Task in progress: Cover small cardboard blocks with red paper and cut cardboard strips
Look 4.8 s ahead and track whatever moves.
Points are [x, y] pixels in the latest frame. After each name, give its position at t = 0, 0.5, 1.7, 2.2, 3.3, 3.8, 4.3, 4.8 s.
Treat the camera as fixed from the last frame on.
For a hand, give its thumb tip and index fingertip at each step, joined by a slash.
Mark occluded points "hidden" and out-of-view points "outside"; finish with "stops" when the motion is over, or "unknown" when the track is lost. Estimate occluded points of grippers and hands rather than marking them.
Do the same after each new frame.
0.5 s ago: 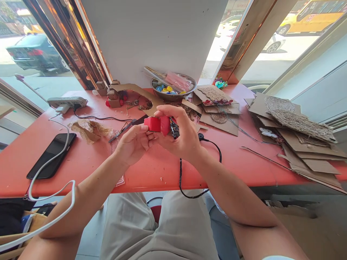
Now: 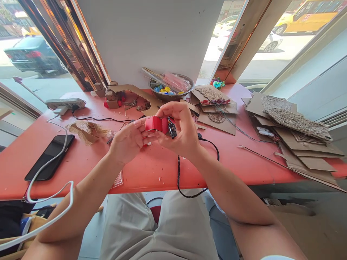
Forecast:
red paper-covered cardboard block: [154, 123] [158, 118] [149, 125] [152, 128] [152, 129] [138, 117] [139, 119] [141, 120]
black hot glue gun: [172, 130] [172, 130] [172, 130] [172, 130] [172, 130] [178, 133] [188, 109] [179, 116]
left hand: [146, 120]/[148, 124] [98, 91]/[111, 116] [153, 123]/[149, 127] [151, 127]/[148, 130] [152, 128]/[147, 131] [134, 113]/[135, 119] [136, 118]/[134, 119] [142, 121]/[140, 120]
right hand: [151, 133]/[157, 111] [157, 122]/[165, 104] [145, 135]/[145, 110] [145, 137]/[141, 125] [144, 138]/[139, 120] [187, 137]/[180, 133] [177, 123]/[174, 121] [178, 128]/[168, 130]

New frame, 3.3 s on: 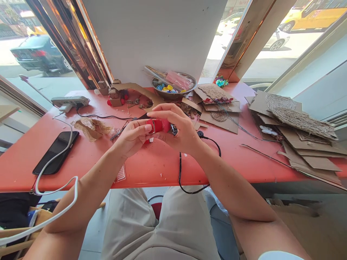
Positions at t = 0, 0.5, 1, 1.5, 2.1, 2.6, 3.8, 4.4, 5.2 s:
red paper-covered cardboard block: [155, 126] [141, 114] [142, 117] stops
black hot glue gun: [174, 129] [180, 131] [191, 106] [182, 113] [182, 113] [183, 113] [181, 116] [181, 117] [194, 105]
left hand: [155, 124]/[150, 128] [137, 110]/[138, 116] [140, 115]/[137, 117] [145, 118]/[143, 117] [144, 117]/[146, 118] [144, 116]/[143, 118] [141, 115]/[135, 120] [142, 115]/[136, 120] [144, 115]/[142, 117]
right hand: [147, 134]/[142, 117] [189, 136]/[182, 132] [179, 120]/[177, 118] [180, 124]/[170, 127] [177, 125]/[169, 125] [176, 126]/[171, 127] [172, 131]/[177, 130] [173, 131]/[178, 132] [164, 126]/[178, 118]

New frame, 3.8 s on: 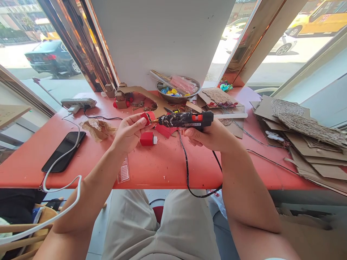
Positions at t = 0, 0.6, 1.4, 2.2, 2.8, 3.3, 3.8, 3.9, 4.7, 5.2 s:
red paper-covered cardboard block: [148, 118] [149, 119] [149, 120] [160, 131] [161, 132] [161, 133] [157, 127] [153, 124] [155, 123] [159, 127]
black hot glue gun: [185, 120] [186, 121] [200, 109] [180, 125] [182, 129] [180, 131] [180, 125] [183, 121] [182, 128] hidden
left hand: [147, 117]/[140, 122] [148, 118]/[141, 122] [150, 118]/[147, 120] [165, 130]/[161, 135] [165, 132]/[160, 136] [165, 131]/[162, 136] [161, 127]/[156, 130] [155, 121]/[152, 124] [163, 130]/[155, 120] [163, 132]/[158, 123]
right hand: [177, 134]/[182, 133] [178, 134]/[183, 135] [169, 129]/[183, 122] [154, 135]/[162, 128] [151, 139]/[159, 129] [154, 140]/[163, 134] [151, 137]/[156, 126] [155, 133]/[159, 119] [188, 135]/[182, 126] [160, 138]/[158, 117]

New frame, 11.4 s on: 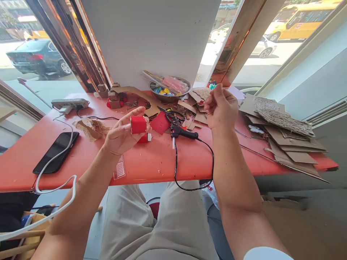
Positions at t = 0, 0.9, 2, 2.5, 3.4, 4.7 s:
red paper-covered cardboard block: [138, 125] [138, 117] [140, 118] [140, 115] [142, 116] [137, 115]
black-handled scissors: [171, 114] [173, 114] [196, 95] [158, 123] [156, 125] [163, 121]
left hand: [134, 125]/[142, 106] [134, 117]/[139, 102] [135, 119]/[135, 102] [140, 120]/[132, 103] [145, 121]/[134, 105] [131, 113]/[134, 100]
right hand: [203, 83]/[203, 98] [181, 122]/[174, 120] [173, 99]/[180, 112] [155, 133]/[160, 124] [154, 134]/[163, 126] [158, 128]/[159, 126]

